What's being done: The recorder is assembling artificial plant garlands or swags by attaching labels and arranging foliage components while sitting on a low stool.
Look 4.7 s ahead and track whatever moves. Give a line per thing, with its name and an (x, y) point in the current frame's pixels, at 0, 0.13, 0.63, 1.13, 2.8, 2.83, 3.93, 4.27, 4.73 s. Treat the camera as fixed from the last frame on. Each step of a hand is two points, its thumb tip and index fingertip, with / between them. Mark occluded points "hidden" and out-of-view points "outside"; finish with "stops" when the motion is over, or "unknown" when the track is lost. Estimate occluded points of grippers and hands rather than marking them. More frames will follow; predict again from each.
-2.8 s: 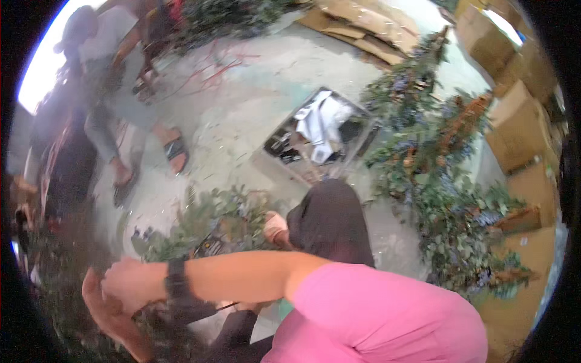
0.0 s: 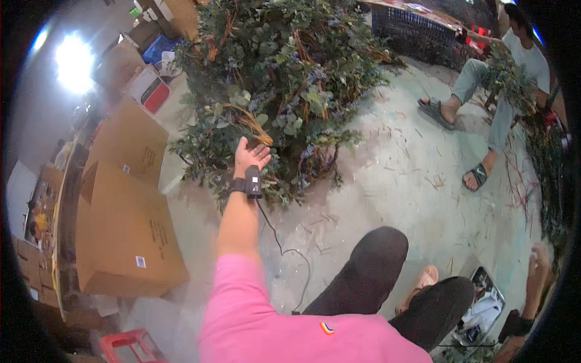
twig cone tree with foliage and blue berries: (218, 143) (213, 141) (211, 140) (203, 194) (454, 194) (455, 193) (451, 167) (424, 186) (420, 183)
left hand: (244, 139)/(258, 145) (251, 135)/(265, 136) (240, 137)/(245, 143) (243, 272)/(247, 270) (515, 127)/(500, 125) (515, 128)/(502, 127) (495, 58)/(491, 52) (473, 113)/(475, 112) (476, 95)/(477, 95)
right hand: (538, 257)/(539, 249) (528, 264)/(529, 261) (518, 282)/(520, 282) (474, 191)/(475, 189) (446, 227)/(432, 223) (445, 227)/(430, 222) (450, 238)/(445, 237) (425, 238)/(421, 238) (410, 234)/(406, 235)

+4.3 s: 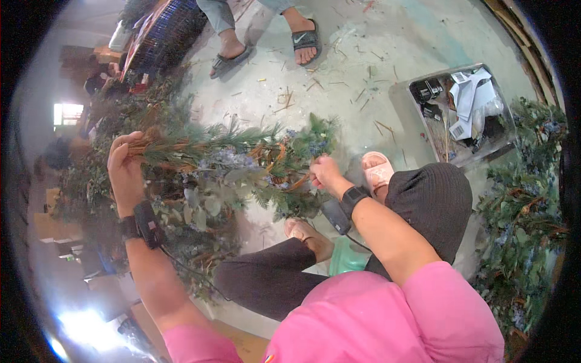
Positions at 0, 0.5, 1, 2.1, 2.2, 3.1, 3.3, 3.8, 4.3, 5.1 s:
twig cone tree with foliage and blue berries: (238, 163) (236, 162) (245, 149) (253, 134) (255, 133) (263, 132) stops
left hand: (130, 146)/(135, 133) (115, 137)/(116, 134) (135, 112)/(134, 106) (163, 114)/(165, 82) (175, 117)/(160, 84) (367, 177)/(378, 160) (377, 177)/(388, 159) (381, 178)/(392, 159) (390, 175)/(400, 161) (384, 170)/(396, 162)
right hand: (311, 167)/(310, 169) (302, 178)/(303, 181) (306, 193)/(310, 194) (303, 199)/(304, 199) (292, 197)/(292, 193) (460, 154)/(458, 155) (442, 162)/(441, 165) (439, 165)/(441, 167) (456, 169)/(458, 173) (454, 140)/(455, 143)

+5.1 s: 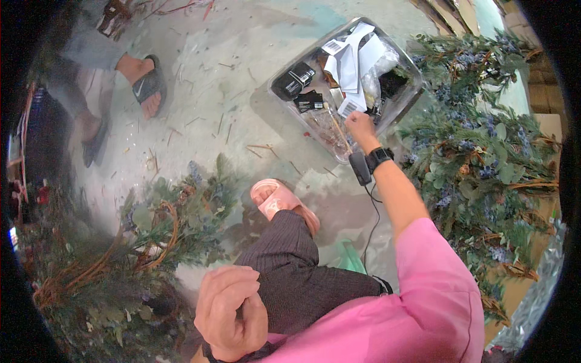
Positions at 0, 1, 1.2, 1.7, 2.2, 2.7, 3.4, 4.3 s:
left hand: (247, 293)/(254, 286) (251, 298)/(259, 291) (252, 298)/(260, 293) (258, 303)/(267, 298) (260, 308)/(268, 302) (272, 175)/(273, 171) (362, 111)/(363, 113) (316, 152)/(312, 160)
right hand: (347, 121)/(349, 123) (363, 138)/(362, 142) (374, 137)/(372, 141) (383, 140)/(384, 145) (385, 139)/(387, 145) (411, 141)/(413, 150) (463, 156)/(459, 169) (341, 155)/(345, 161)

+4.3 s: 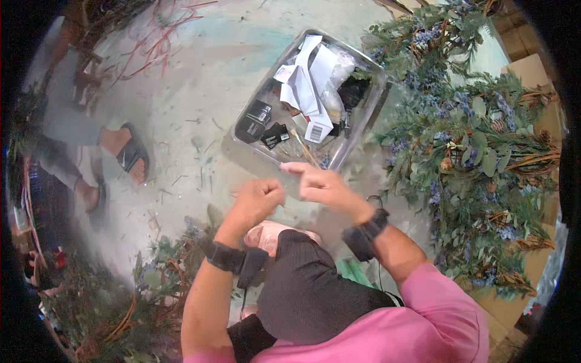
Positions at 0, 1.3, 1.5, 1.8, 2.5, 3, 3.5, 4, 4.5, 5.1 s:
black hang tag: hidden (278, 135) (284, 136) (293, 134) outside outside outside outside outside outside
left hand: (281, 195)/(279, 203) (266, 271)/(267, 267) (266, 276)/(267, 273) (264, 274)/(266, 270) (212, 362)/outside outside outside outside outside outside
right hand: (303, 194)/(310, 198) (291, 131)/(290, 127) (298, 134)/(298, 134) (305, 143)/(310, 142) outside outside outside outside outside outside

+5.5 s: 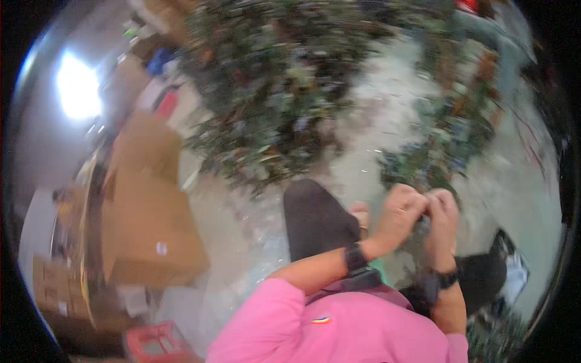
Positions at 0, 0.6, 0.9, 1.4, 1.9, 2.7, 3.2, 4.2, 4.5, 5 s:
black hang tag: (415, 226) (425, 226) (432, 223) (424, 227) (436, 230) hidden hidden hidden hidden (437, 184)
left hand: (420, 205)/(420, 204) (431, 205)/(436, 204) (438, 200)/(441, 199) (429, 200)/(433, 200) (437, 205)/(438, 205) (453, 184)/(454, 171) (438, 177)/(446, 145) (439, 143)/(446, 135) (458, 87)/(444, 64) (463, 58)/(461, 49)
right hand: (431, 199)/(430, 200) (431, 208)/(429, 206) (440, 210)/(436, 213) (431, 210)/(430, 214) (444, 206)/(441, 208) (446, 207)/(444, 213) (458, 178)/(454, 179) (467, 153)/(464, 154) (451, 156)/(448, 158) (449, 159)/(445, 162)

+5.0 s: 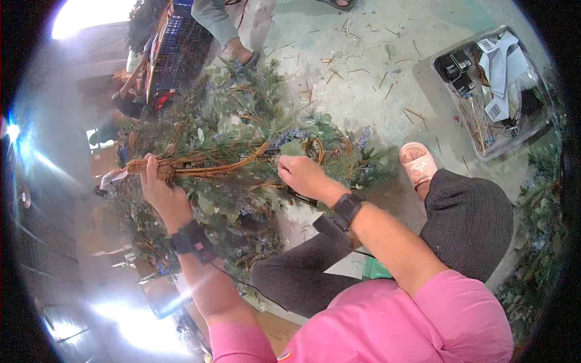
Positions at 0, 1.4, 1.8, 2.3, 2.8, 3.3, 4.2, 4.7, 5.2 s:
twig cone tree with foliage and blue berries: (254, 163) (269, 128) (263, 135) (263, 136) (262, 134) (257, 136) stops
black hang tag: (301, 196) hidden hidden (309, 163) hidden hidden (300, 166) (287, 162) hidden
left hand: (155, 165)/(149, 158) (164, 145)/(149, 140) (290, 171)/(278, 145) (280, 163)/(262, 141) (278, 162)/(271, 147) (278, 163)/(274, 146) (276, 160)/(272, 147) (277, 162)/(274, 147) (269, 155)/(267, 151)
right hand: (281, 169)/(286, 170) (307, 125)/(308, 127) (300, 134)/(304, 134) (297, 139)/(299, 137) (294, 147)/(293, 144) (285, 150)/(283, 145) (287, 143)/(288, 139) (285, 141)/(284, 139) (285, 148)/(285, 144)

